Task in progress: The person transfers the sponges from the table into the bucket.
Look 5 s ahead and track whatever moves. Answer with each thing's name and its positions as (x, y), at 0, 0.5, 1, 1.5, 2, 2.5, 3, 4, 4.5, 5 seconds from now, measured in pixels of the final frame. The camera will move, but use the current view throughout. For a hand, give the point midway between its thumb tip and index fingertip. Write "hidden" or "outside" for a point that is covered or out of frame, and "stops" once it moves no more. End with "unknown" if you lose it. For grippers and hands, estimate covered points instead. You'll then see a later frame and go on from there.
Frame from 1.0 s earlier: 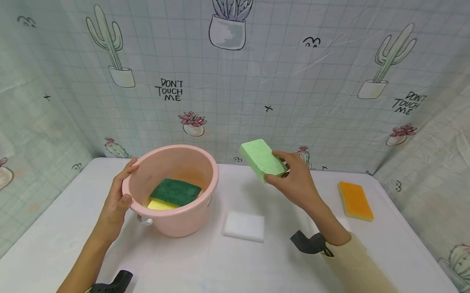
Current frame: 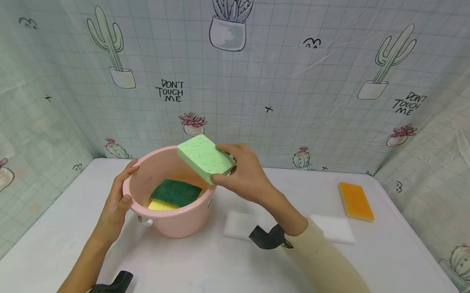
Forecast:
light green sponge: (206, 160) (177, 168) (166, 178) (160, 177) (166, 188) (170, 192) stops
right hand: (213, 163) (186, 171) (172, 178) (165, 181) (161, 178) (181, 171) (224, 168) (296, 174) (325, 188) (349, 198)

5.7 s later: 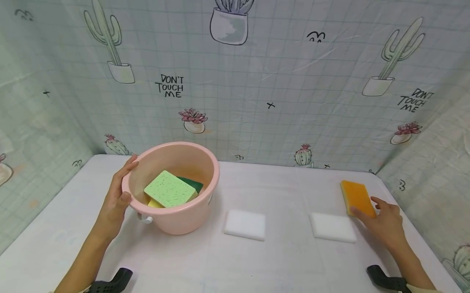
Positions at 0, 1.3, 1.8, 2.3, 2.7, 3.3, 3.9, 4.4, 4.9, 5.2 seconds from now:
orange sponge: (358, 199) (356, 199) (352, 197) (346, 189) (333, 180) (311, 167) (286, 157) (266, 151) (229, 153) (206, 156)
right hand: (364, 205) (361, 207) (357, 203) (354, 194) (340, 185) (319, 173) (293, 163) (273, 157) (238, 159) (216, 161)

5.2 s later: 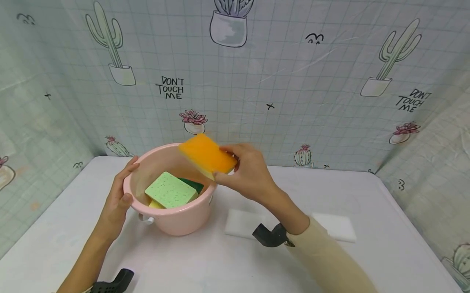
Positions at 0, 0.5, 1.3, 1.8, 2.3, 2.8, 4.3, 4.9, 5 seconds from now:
orange sponge: (207, 156) (177, 165) (169, 178) (167, 182) (170, 185) stops
right hand: (217, 162) (187, 169) (177, 183) (171, 185) (173, 179) (199, 174) (256, 219) (258, 228) (258, 228)

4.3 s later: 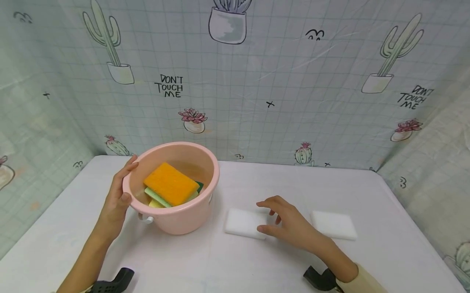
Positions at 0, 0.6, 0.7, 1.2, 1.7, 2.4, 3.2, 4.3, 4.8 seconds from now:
white sponge: (245, 224) (245, 224) (245, 224) (246, 224) (248, 213) (242, 184) (197, 158) (181, 156) (188, 168)
right hand: (256, 218) (258, 227) (258, 227) (259, 226) (261, 217) (257, 193) (215, 167) (197, 169) (195, 167)

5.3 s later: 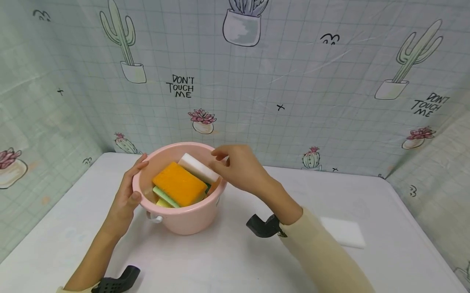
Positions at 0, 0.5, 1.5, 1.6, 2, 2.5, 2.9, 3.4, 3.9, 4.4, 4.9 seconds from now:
right hand: (208, 160) (247, 161) (316, 195) (321, 199) (343, 211) (353, 221) (355, 223) (355, 233) (358, 236) stops

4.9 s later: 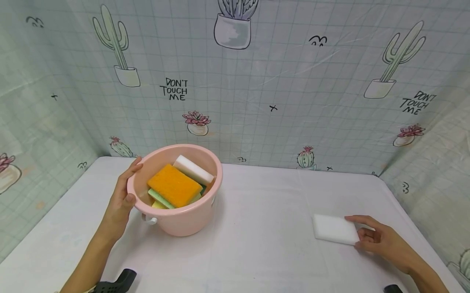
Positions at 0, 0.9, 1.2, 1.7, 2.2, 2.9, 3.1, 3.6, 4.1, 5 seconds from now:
white sponge: (336, 230) (326, 219) (319, 212) (305, 204) (292, 187) (260, 173) (250, 170) (216, 167) (186, 167) (173, 176)
right hand: (352, 231) (343, 221) (336, 215) (323, 207) (310, 192) (279, 178) (269, 176) (238, 171) (204, 169) (182, 177)

